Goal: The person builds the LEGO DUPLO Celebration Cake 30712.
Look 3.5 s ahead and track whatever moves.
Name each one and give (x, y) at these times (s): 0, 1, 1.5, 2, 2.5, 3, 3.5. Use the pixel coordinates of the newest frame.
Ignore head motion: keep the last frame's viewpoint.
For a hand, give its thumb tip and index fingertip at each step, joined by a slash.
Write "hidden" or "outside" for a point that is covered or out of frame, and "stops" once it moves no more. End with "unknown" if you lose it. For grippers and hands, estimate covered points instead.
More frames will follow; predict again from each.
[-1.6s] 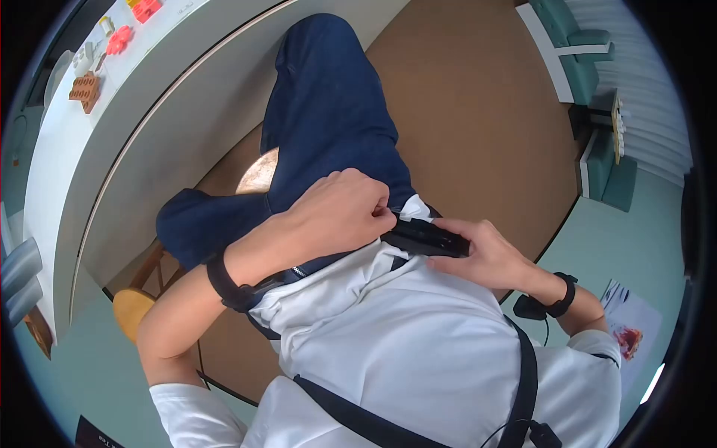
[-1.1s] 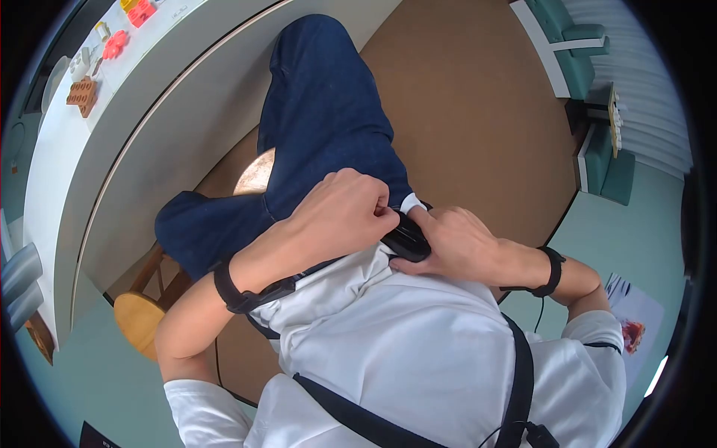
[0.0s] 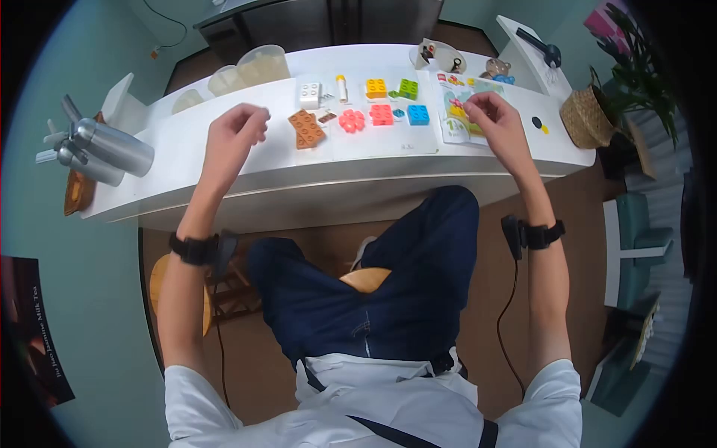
left hand: (265, 109)/(267, 120) (268, 103)/(268, 103) stops
right hand: (465, 103)/(465, 104) (444, 90)/(448, 87) (444, 91)/(448, 88) unknown

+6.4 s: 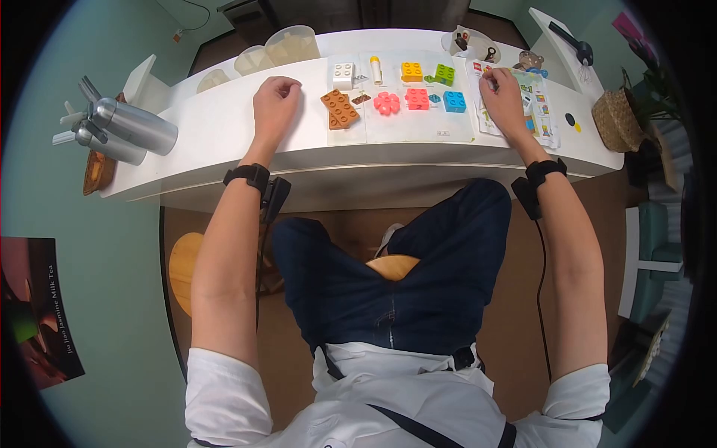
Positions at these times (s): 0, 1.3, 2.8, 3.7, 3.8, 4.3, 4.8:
brown 2x4 DUPLO plate: (339, 108) (339, 108) (339, 108) (406, 99) (424, 98) (419, 130) (421, 129)

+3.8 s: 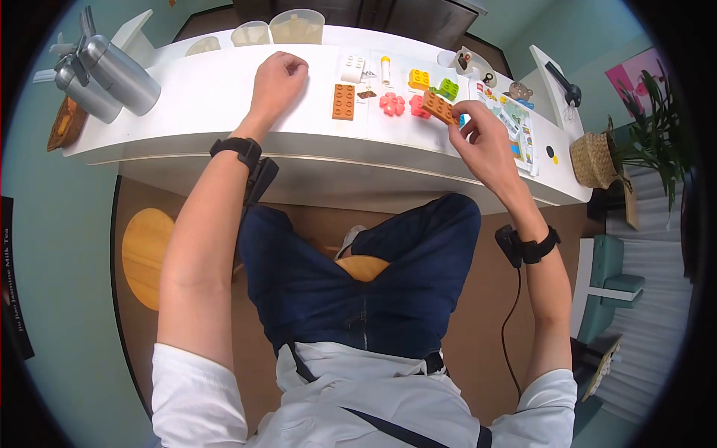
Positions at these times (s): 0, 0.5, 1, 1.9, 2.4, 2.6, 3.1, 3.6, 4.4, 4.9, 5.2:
brown 2x4 DUPLO plate: (440, 108) (431, 136) (440, 135) stops
blue 2x2 DUPLO brick: (452, 115) (452, 115) (452, 115) (453, 116) (454, 123) (456, 132) (463, 137) (447, 127) (425, 127) stops
right hand: (452, 125)/(454, 112) (444, 145)/(441, 135) (456, 139)/(457, 127) (464, 124)/(462, 111) (464, 132)/(464, 121) (467, 139)/(465, 132) (472, 143)/(473, 133) (455, 127)/(451, 118) (434, 136)/(431, 124) (434, 138)/(433, 128) (432, 139)/(427, 125)

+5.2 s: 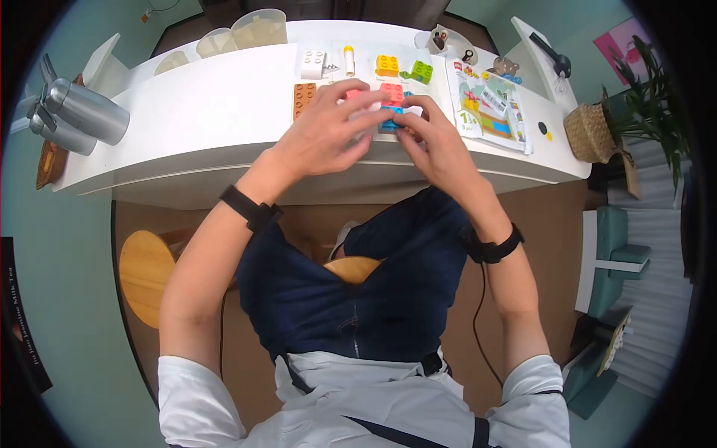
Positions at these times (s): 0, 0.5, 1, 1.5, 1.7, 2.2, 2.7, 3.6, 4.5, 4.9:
brown 2x4 DUPLO plate: (304, 99) (304, 99) (304, 99) (304, 99) (304, 99) (304, 99) (304, 99) (304, 99) (306, 105) (323, 93)
lime green 2x2 DUPLO brick: (421, 72) (421, 72) (428, 99) (435, 119) (431, 115) (403, 118) (403, 118) (405, 117) (414, 125) (414, 125)
left hand: (359, 126)/(386, 107) (366, 128)/(386, 113) (372, 134)/(389, 114) (373, 128)/(379, 112) (373, 129)/(380, 111) (370, 128)/(379, 111) (371, 129)/(380, 111) (368, 129)/(380, 111) (310, 114)/(298, 96) (314, 106)/(312, 88)
right hand: (404, 131)/(396, 116) (444, 73)/(439, 57) (434, 108)/(438, 96) (446, 125)/(447, 114) (442, 125)/(443, 112) (411, 130)/(403, 112) (417, 126)/(410, 113) (416, 139)/(404, 117) (424, 105)/(424, 98) (429, 103)/(426, 100)

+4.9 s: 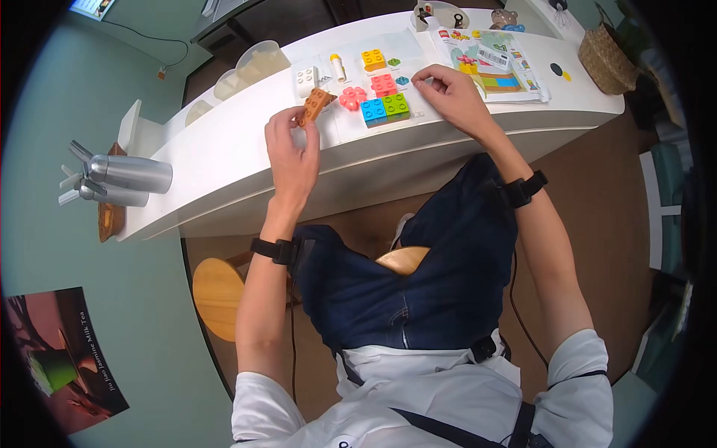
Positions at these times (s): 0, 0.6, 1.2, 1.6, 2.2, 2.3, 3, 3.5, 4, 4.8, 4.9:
brown 2x4 DUPLO plate: (315, 108) (383, 102) stops
white curved DUPLO brick: (306, 81) (306, 81) (306, 81) (306, 81) (306, 81) (306, 81) (306, 81) (307, 85) (308, 87) (355, 80) (364, 82)
left hand: (311, 121)/(303, 107) (370, 115)/(371, 96) (367, 118)/(375, 100) (365, 118)/(375, 102) (366, 120)/(375, 102) (366, 121)/(374, 102) (357, 114)/(361, 96) (317, 84)/(301, 79) (313, 91)/(300, 82) (347, 94)/(341, 80) (355, 97)/(351, 81)
right hand: (418, 82)/(416, 79) (417, 85)/(416, 83) (417, 89)/(406, 76) (426, 104)/(397, 95) (422, 105)/(397, 96) (422, 105)/(397, 96) (419, 110)/(391, 91) (418, 117)/(390, 89) (423, 121)/(393, 81) (420, 114)/(404, 61) (420, 114)/(404, 60)

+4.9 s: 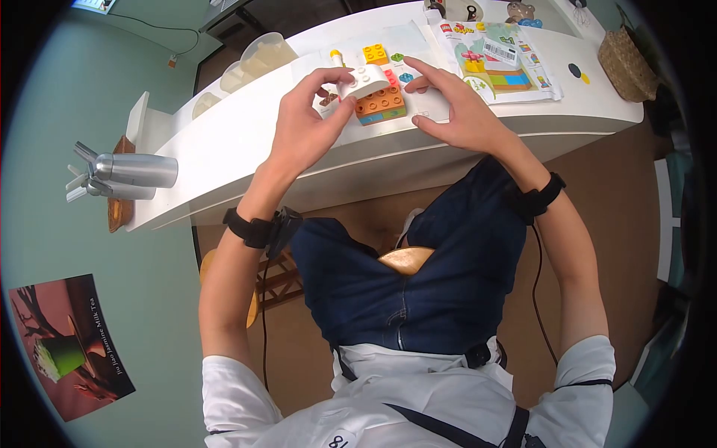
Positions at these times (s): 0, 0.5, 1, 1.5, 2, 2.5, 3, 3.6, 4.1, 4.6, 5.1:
brown 2x4 DUPLO plate: (380, 103) (380, 103) (380, 103) (380, 103) (380, 103) (380, 103) (379, 110) (362, 113) (348, 116) (353, 114) (354, 114)
blue 2x2 DUPLO brick: (372, 119) (372, 119) (372, 119) (372, 119) (372, 119) (372, 119) (370, 119) (345, 127) (336, 126) stops
lime green 2x2 DUPLO brick: (394, 113) (394, 113) (394, 113) (394, 113) (394, 113) (394, 113) (390, 114) (369, 120) (357, 119) stops
white curved DUPLO brick: (363, 82) (378, 95) (377, 94) (376, 96) (376, 96) (375, 98) (373, 97) (351, 102) (339, 102) stops
left hand: (352, 98)/(348, 81) (363, 112)/(366, 88) (360, 109)/(367, 91) (351, 117)/(361, 94) (352, 119)/(362, 95) (351, 120)/(361, 97) (358, 110)/(358, 96) (342, 120)/(337, 105) (336, 126)/(324, 95) (338, 120)/(326, 98) (337, 120)/(327, 97)
right hand: (423, 115)/(406, 58) (424, 115)/(406, 58) (424, 129)/(390, 84) (420, 128)/(386, 85) (419, 128)/(386, 87) (419, 127)/(387, 86) (423, 124)/(387, 88) (404, 122)/(367, 94) (384, 117)/(357, 94) (385, 47)/(379, 35) (393, 66)/(385, 73)

